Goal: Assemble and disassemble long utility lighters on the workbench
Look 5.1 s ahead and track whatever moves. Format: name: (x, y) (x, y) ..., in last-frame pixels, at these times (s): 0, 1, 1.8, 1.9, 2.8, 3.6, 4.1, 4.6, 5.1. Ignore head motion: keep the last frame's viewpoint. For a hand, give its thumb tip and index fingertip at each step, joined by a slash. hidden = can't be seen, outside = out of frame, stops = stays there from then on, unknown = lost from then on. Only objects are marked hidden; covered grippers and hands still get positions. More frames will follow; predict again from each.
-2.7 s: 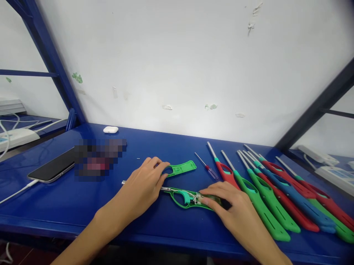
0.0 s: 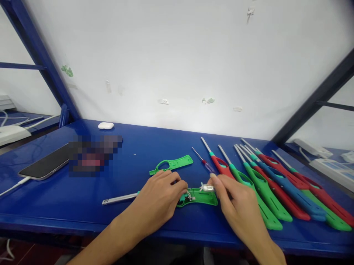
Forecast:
clear fuel tank: (208, 189) (203, 193) (201, 192) (200, 196) (162, 166) (139, 163) stops
metal nozzle tube with teal collar and wires: (137, 195) (137, 195) (137, 195) (137, 195) (137, 195) (163, 191) (165, 189) (161, 177) (124, 147)
left hand: (183, 189)/(187, 191) (189, 189)/(191, 200) (151, 167)/(155, 167) (166, 181)/(175, 172) (156, 171)/(156, 168) (162, 193)/(167, 198) (166, 188)/(164, 196) (163, 178)/(159, 186) (131, 146)/(127, 151)
right hand: (214, 178)/(213, 191) (208, 189)/(208, 201) (208, 188)/(206, 195) (207, 190)/(203, 197) (215, 185)/(207, 183) (191, 205)/(187, 194) (192, 205)/(188, 194) (192, 203)/(189, 192) (191, 201)/(188, 191)

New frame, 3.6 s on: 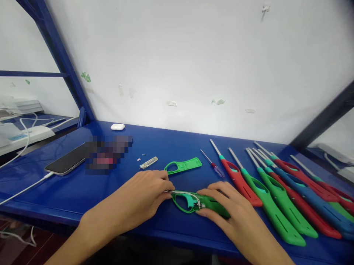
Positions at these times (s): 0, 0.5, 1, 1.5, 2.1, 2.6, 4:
green lighter cover half: (181, 166) (181, 166) (181, 166) (181, 166) (181, 166) (181, 166) (148, 145)
green lighter body shell: (200, 203) (202, 204) (200, 202) (198, 200) (199, 200) (198, 201) (154, 152)
metal nozzle tube with teal collar and wires: (173, 192) (175, 190) (171, 178) (135, 147) (130, 156) (134, 155) (135, 143)
teal trigger: (189, 200) (189, 200) (189, 200) (189, 200) (189, 200) (169, 198) (140, 161)
left hand: (170, 194)/(176, 199) (175, 190)/(173, 197) (172, 179)/(168, 187) (141, 146)/(138, 151) (148, 147)/(146, 140) (168, 199)/(175, 195) (139, 164)/(146, 156)
right hand: (200, 208)/(196, 197) (201, 209)/(196, 197) (201, 207)/(198, 195) (201, 204)/(197, 194) (200, 206)/(197, 194) (200, 205)/(196, 194) (156, 148)/(154, 140)

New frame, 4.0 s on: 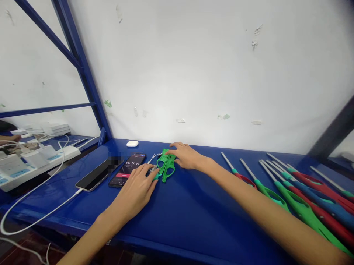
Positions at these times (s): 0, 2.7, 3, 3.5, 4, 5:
metal nozzle tube with teal collar and wires: (152, 159) (144, 172) stops
small purple-handled screwdriver: (227, 178) (227, 178) (227, 178) (227, 178) (227, 178) (256, 179)
red utility lighter: (241, 177) (209, 243) (209, 236) (206, 236) (214, 232) (208, 214)
left hand: (155, 178)/(160, 171) (172, 233)/(184, 251) (184, 223)/(188, 234) (177, 223)/(183, 241) (174, 217)/(188, 210) (197, 209)/(201, 212)

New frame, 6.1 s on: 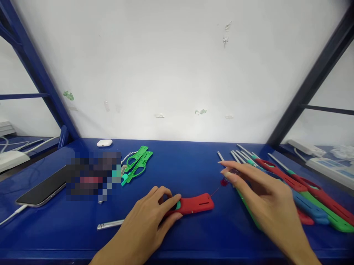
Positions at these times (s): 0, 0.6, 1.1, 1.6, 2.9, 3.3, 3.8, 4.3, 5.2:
small purple-handled screwdriver: (224, 182) (217, 179) (216, 177) (218, 179) (219, 181) (220, 179) (219, 177) (219, 175) (219, 201)
right hand: (226, 172)/(221, 164) (216, 174)/(213, 166) (216, 175)/(213, 164) (217, 178)/(217, 165) (213, 180)/(217, 167) (213, 180)/(218, 165) (215, 179)/(216, 161) (216, 180)/(217, 160) (202, 189)/(218, 209)

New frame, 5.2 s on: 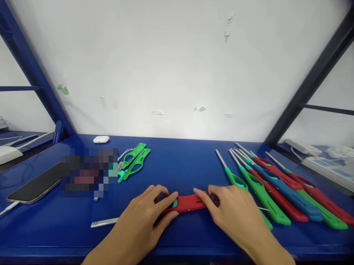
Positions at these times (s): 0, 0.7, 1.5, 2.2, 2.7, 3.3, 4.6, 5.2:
small purple-handled screwdriver: (217, 199) (264, 217) (264, 207) (264, 210) (259, 210) (253, 209) (210, 210) (207, 210)
left hand: (172, 207)/(180, 195) (172, 212)/(181, 200) (173, 213)/(181, 200) (173, 212)/(180, 198) (173, 213)/(180, 200) (155, 209)/(164, 195) (145, 208)/(155, 203) (146, 208)/(159, 203)
right hand: (200, 187)/(215, 207) (211, 195)/(209, 203) (210, 194)/(212, 201) (208, 191)/(212, 201) (182, 177)/(188, 184) (191, 210)/(187, 194) (192, 199)/(194, 194) (201, 196)/(193, 190)

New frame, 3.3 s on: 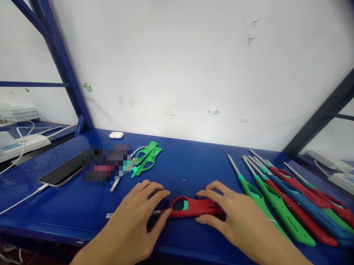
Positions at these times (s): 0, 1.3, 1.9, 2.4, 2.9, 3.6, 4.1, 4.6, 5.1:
small purple-handled screwdriver: (271, 220) (223, 215) (220, 214) (261, 220) (222, 224) (223, 219) (225, 212) (224, 214) (222, 215)
red utility lighter: (187, 208) (190, 199) (190, 200) (187, 207) (186, 210) (189, 206) (191, 210) stops
red lighter cover half: hidden hidden hidden (195, 197) (194, 192) (187, 187) stops
left hand: (167, 207)/(175, 194) (157, 204)/(166, 201) (159, 204)/(170, 202) (168, 209)/(180, 199) (171, 198)/(176, 201) (182, 205)/(191, 201) (189, 209)/(197, 208) (189, 209)/(196, 206) (189, 211)/(197, 205)
right hand: (201, 213)/(197, 196) (204, 202)/(205, 197) (214, 200)/(205, 192) (216, 201)/(204, 199) (205, 208)/(200, 209) (203, 205)/(196, 199) (204, 204)/(199, 205) (208, 202)/(202, 200) (216, 204)/(203, 202)

